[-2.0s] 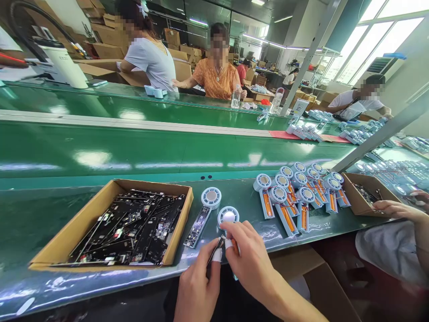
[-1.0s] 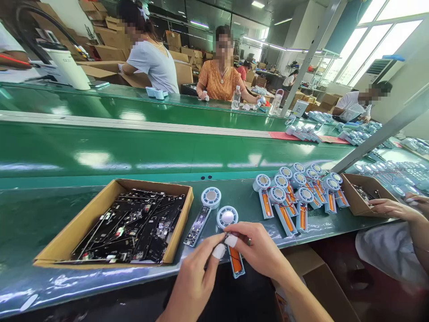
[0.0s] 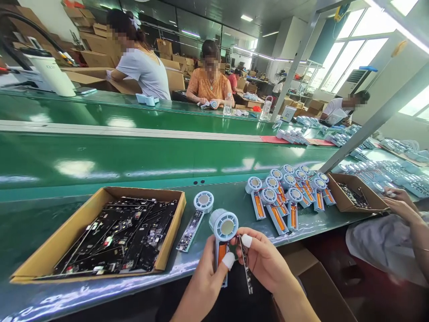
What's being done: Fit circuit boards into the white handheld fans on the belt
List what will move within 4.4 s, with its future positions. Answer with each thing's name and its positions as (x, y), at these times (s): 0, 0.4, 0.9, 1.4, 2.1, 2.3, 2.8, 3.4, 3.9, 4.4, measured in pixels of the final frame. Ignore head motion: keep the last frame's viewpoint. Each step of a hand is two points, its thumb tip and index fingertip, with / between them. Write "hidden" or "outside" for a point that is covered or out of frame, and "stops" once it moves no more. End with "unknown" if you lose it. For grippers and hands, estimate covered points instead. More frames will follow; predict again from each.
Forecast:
white handheld fan with circuit board: (197, 216) (197, 216) (197, 216) (197, 216) (197, 216) (197, 216) (197, 216) (200, 208) (199, 200) (213, 149)
white handheld fan: (223, 241) (218, 241) (219, 243) (223, 241) (218, 231) (222, 232) (224, 227) (236, 208) (215, 196) (227, 149)
black circuit board: (246, 267) (244, 245) (234, 259) (240, 253) (224, 245) (227, 249) (229, 243) (240, 215) (216, 203) hidden
left hand: (230, 250)/(226, 233) (218, 245)/(218, 236) (216, 242)/(222, 236) (222, 246)/(222, 235) (219, 242)/(211, 228) (218, 242)/(215, 227) (220, 234)/(219, 226) (202, 231)/(199, 222) (202, 244)/(206, 225) (205, 246)/(210, 235)
right hand: (241, 237)/(235, 234) (236, 251)/(235, 231) (225, 270)/(233, 285) (234, 244)/(234, 263) (227, 262)/(223, 230) (228, 267)/(222, 232) (229, 251)/(234, 220) (241, 226)/(232, 210) (215, 210)/(218, 206) (212, 163)/(218, 154)

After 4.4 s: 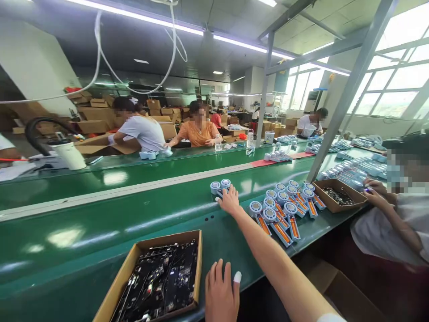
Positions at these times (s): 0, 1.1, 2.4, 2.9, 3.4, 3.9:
white handheld fan with circuit board: (217, 191) (236, 182) stops
white handheld fan: (227, 189) (243, 180) stops
white handheld fan: (259, 217) (247, 227) (237, 237) (237, 247) (239, 253) (240, 258)
black circuit board: hidden hidden (121, 270) (217, 269) (230, 271) (225, 266)
left hand: (226, 278)/(227, 266) (229, 272)/(231, 268) (135, 257)/(119, 264) (222, 266)/(223, 261) (233, 268)/(235, 257) (233, 254)/(236, 262)
right hand: (217, 200)/(220, 192) (257, 240)/(251, 232) (226, 257)/(226, 246) (256, 252)/(252, 251) (239, 250)/(242, 260) (245, 266)/(238, 270)

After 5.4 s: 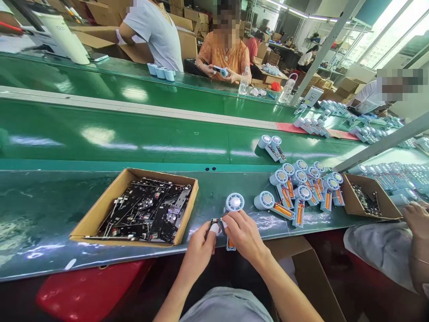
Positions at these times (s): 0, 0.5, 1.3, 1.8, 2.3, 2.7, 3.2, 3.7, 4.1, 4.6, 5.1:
left hand: (220, 225)/(218, 235) (221, 224)/(222, 236) (215, 229)/(225, 225) (213, 230)/(222, 234) (216, 229)/(222, 221) (211, 235)/(220, 236) (214, 230)/(222, 227) (219, 230)/(223, 228) (216, 228)/(215, 216) (215, 234)/(222, 222) (217, 232)/(226, 225)
right hand: (228, 222)/(221, 224) (228, 221)/(223, 227) (229, 221)/(224, 227) (228, 222)/(225, 225) (241, 221)/(239, 205) (220, 225)/(221, 214) (232, 223)/(221, 225) (227, 227)/(219, 228) (231, 221)/(223, 223) (227, 222)/(224, 227) (230, 224)/(221, 223)

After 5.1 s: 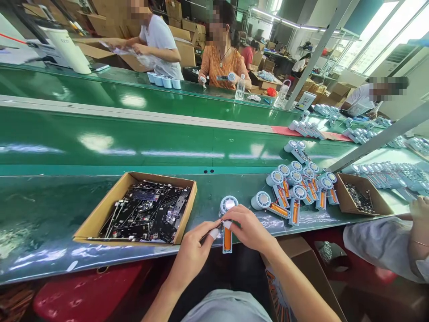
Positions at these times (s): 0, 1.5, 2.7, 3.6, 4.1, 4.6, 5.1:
white handheld fan: (228, 221) (226, 222) (227, 226) (226, 225) (225, 223) (222, 221) (228, 231)
black circuit board: (214, 229) (208, 230) (217, 226) (216, 224) (212, 227) (231, 248) (239, 252)
left hand: (215, 231)/(225, 224) (209, 233)/(215, 224) (207, 242)/(225, 225) (211, 240)/(220, 226) (210, 232)/(220, 228) (224, 231)/(225, 220) (235, 234)/(232, 226)
right hand: (228, 223)/(219, 222) (223, 224)/(217, 225) (225, 222)/(218, 223) (224, 227)/(220, 232) (224, 224)/(213, 227) (229, 227)/(227, 224) (243, 231)/(240, 231)

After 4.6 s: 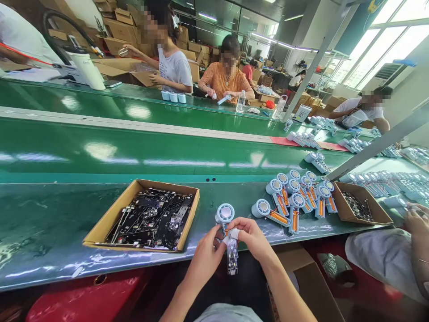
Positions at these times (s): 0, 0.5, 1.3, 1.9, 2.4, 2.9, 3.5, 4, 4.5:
white handheld fan: (223, 228) (231, 238) (226, 234) (231, 230) (233, 224) (224, 221) (223, 220) (224, 211) (230, 207)
black circuit board: (232, 254) (241, 258) (227, 266) (237, 251) (239, 240) (223, 243) (221, 234) (223, 218) (206, 214)
left hand: (225, 238)/(226, 228) (236, 240)/(233, 233) (226, 235)/(221, 229) (224, 238)/(221, 227) (225, 232)/(223, 225) (219, 226)/(215, 220) (218, 221)/(219, 219) (177, 206)/(177, 213) (179, 213)/(181, 208)
right hand: (230, 233)/(228, 231) (244, 237)/(241, 237) (213, 280)/(229, 278) (232, 234)/(232, 257) (235, 246)/(232, 230) (226, 256)/(219, 227) (217, 250)/(222, 222) (225, 225)/(227, 215) (279, 217)/(273, 208)

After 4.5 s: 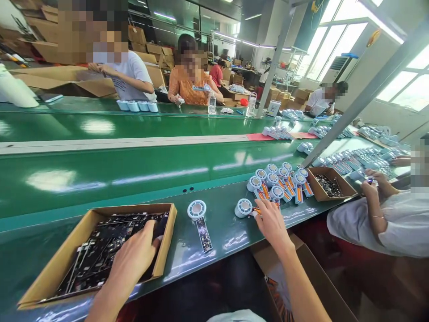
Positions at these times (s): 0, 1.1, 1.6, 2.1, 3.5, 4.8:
white handheld fan: (252, 210) (226, 228) (229, 231) (229, 231) (224, 236) (223, 236)
black circuit board: hidden (222, 252) (203, 252) (210, 236) (213, 243) (213, 243)
left hand: (152, 235)/(155, 228) (227, 242)/(224, 256) (192, 245)/(202, 252) (219, 231)/(218, 234) (214, 245)/(216, 258) (209, 250)/(218, 254)
right hand: (260, 212)/(254, 205) (229, 231)/(222, 235) (242, 232)/(235, 226) (234, 233)/(227, 226) (220, 241)/(215, 246) (222, 239)/(213, 243)

